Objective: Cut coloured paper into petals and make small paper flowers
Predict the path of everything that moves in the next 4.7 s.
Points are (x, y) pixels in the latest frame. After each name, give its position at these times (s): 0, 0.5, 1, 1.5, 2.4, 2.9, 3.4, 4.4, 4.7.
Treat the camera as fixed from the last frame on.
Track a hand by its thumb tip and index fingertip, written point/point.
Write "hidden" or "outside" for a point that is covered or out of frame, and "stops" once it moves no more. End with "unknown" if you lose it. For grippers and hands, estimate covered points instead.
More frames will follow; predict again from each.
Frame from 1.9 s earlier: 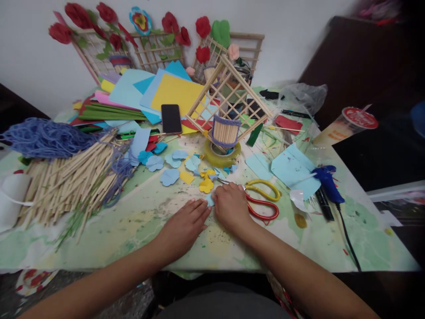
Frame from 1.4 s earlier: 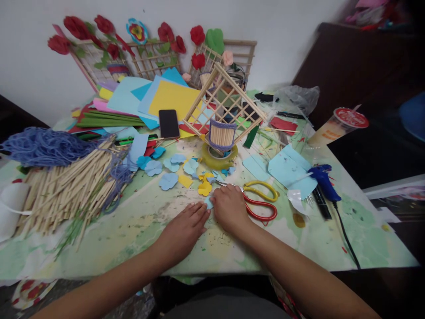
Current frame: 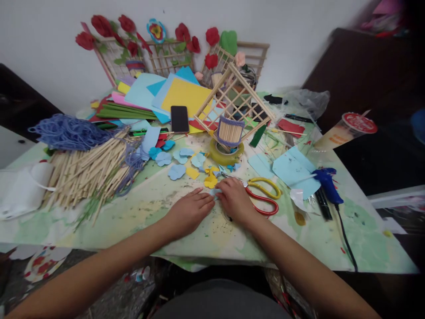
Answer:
small light blue paper piece: (214, 191) (212, 191) (211, 193) (209, 195) (209, 195) (209, 194) (210, 194) (212, 196) (211, 199)
left hand: (208, 211)/(215, 205) (210, 202)/(212, 201) (210, 207)/(210, 205) (208, 214)/(210, 203) (207, 214)/(209, 202) (207, 211)/(211, 203) (204, 211)/(210, 202) (208, 200)/(208, 201) (208, 203)/(208, 203)
right hand: (218, 193)/(216, 190) (217, 198)/(211, 197) (217, 199)/(215, 201) (214, 193)/(216, 193) (214, 190)/(214, 191) (213, 191)/(215, 192) (219, 187)/(218, 190) (214, 200)/(211, 191) (214, 200)/(213, 205)

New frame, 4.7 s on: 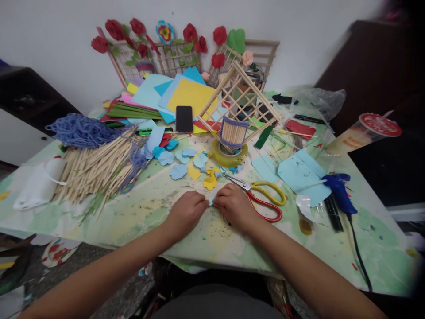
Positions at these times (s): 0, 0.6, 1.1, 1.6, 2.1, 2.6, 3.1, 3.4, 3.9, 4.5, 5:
small light blue paper piece: (211, 201) (208, 201) (210, 202) (208, 200) (207, 205) (223, 184) (218, 190) (219, 188) (216, 189) (219, 187) (221, 188)
left hand: (208, 205)/(208, 205) (205, 208)/(207, 208) (205, 213)/(207, 205) (202, 209)/(207, 206) (204, 203)/(209, 202) (222, 184)/(217, 193) (219, 191)/(217, 191) (218, 191)/(214, 188) (215, 182)/(211, 184) (218, 187)/(214, 187) (218, 189)/(214, 186)
right hand: (214, 202)/(213, 207) (215, 201)/(214, 205) (211, 199)/(215, 201) (211, 201)/(213, 204) (210, 201)/(209, 199) (224, 186)/(227, 199) (223, 187)/(223, 195) (221, 191)/(220, 192) (225, 193)/(219, 198) (225, 188)/(226, 190) (221, 195)/(220, 183)

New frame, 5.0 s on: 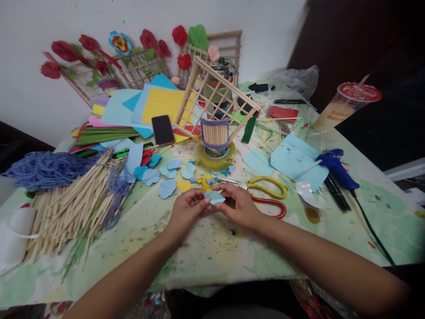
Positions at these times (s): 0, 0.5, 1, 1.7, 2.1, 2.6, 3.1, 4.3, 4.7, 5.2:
small light blue paper piece: (214, 198) (212, 198) (215, 199) (213, 201) (211, 206) (209, 207) (208, 207) (211, 207) (212, 205) (211, 185)
left hand: (211, 199)/(207, 196) (214, 202)/(211, 201) (214, 201)/(213, 199) (206, 203)/(210, 202) (206, 213)/(209, 208) (209, 227)/(208, 210) (208, 226)/(207, 211) (208, 223)/(209, 213) (208, 208)/(209, 210) (211, 190)/(212, 195)
right hand: (216, 205)/(213, 191) (216, 198)/(217, 198) (216, 200)/(214, 195) (221, 200)/(215, 201) (213, 208)/(214, 214) (212, 205)/(215, 207) (213, 209)/(213, 206) (215, 198)/(217, 199) (216, 208)/(212, 207) (233, 187)/(235, 183)

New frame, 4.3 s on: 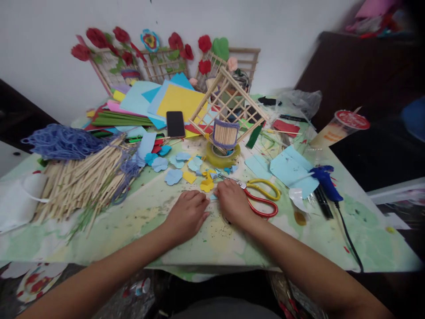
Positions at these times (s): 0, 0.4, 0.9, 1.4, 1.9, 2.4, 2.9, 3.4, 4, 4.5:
small light blue paper piece: (212, 198) (213, 196) (217, 178) (199, 173) (194, 165) (196, 165) (198, 170) (199, 171) stops
scissors with red and yellow handles: (252, 192) (252, 192) (252, 192) (246, 189) (230, 179) (224, 189) (223, 193) (224, 194) stops
left hand: (209, 211)/(210, 204) (210, 198)/(210, 200) (216, 182)/(215, 187) (194, 166)/(193, 166) (194, 165)/(193, 166) (201, 171)/(198, 171) (206, 175)/(202, 173) (209, 177)/(206, 175) (207, 176)/(205, 176) (203, 179)/(200, 178)
right hand: (216, 191)/(218, 193) (217, 200)/(213, 198) (235, 182)/(237, 180) (255, 195)/(249, 185) (234, 187)/(236, 166) (220, 205)/(220, 179) (217, 210)/(218, 186) (220, 206)/(218, 187) (221, 204)/(219, 190) (220, 206)/(219, 195)

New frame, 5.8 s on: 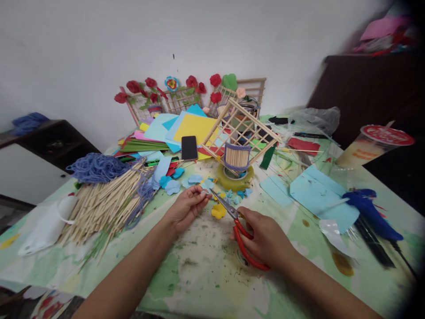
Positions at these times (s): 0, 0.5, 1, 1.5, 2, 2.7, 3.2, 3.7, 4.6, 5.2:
scissors with red and yellow handles: (239, 222) (238, 222) (239, 221) (238, 223) (243, 217) (271, 201) (279, 200) stops
black smartphone: (189, 148) (189, 148) (189, 148) (189, 148) (189, 148) (189, 148) (189, 147) (168, 128) (207, 201) (215, 209)
left hand: (206, 195)/(200, 191) (207, 195)/(205, 191) (210, 196)/(207, 192) (210, 196)/(209, 193) (211, 197)/(209, 193) (208, 194)/(208, 197) (187, 140)/(184, 140) (162, 127)/(167, 125) (192, 189)/(222, 194) (201, 192)/(231, 203)
right hand: (237, 230)/(234, 218) (239, 229)/(236, 214) (239, 228)/(235, 214) (237, 231)/(233, 217) (242, 223)/(240, 209) (270, 196)/(270, 189) (268, 199)/(260, 199) (266, 199)/(259, 199) (231, 229)/(221, 216) (219, 283)/(210, 227)

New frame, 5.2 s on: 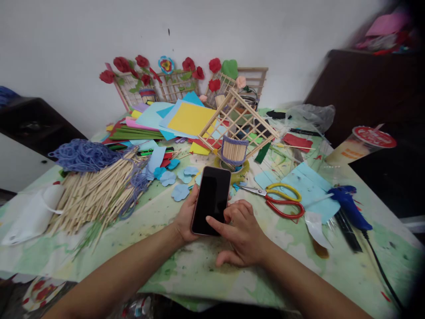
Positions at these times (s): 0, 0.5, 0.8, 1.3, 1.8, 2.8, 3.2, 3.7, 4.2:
left hand: (198, 185)/(227, 196) (199, 183)/(228, 192) (199, 185)/(226, 192) (194, 182)/(220, 183) (195, 182)/(221, 184) (195, 182)/(222, 185) (197, 182)/(220, 182) (198, 183)/(223, 185) (201, 185)/(224, 186)
right hand: (214, 269)/(207, 219) (214, 258)/(209, 217) (232, 221)/(229, 191) (222, 271)/(211, 232) (227, 236)/(221, 209) (212, 254)/(206, 219) (228, 229)/(228, 210) (218, 240)/(215, 211) (227, 230)/(221, 204)

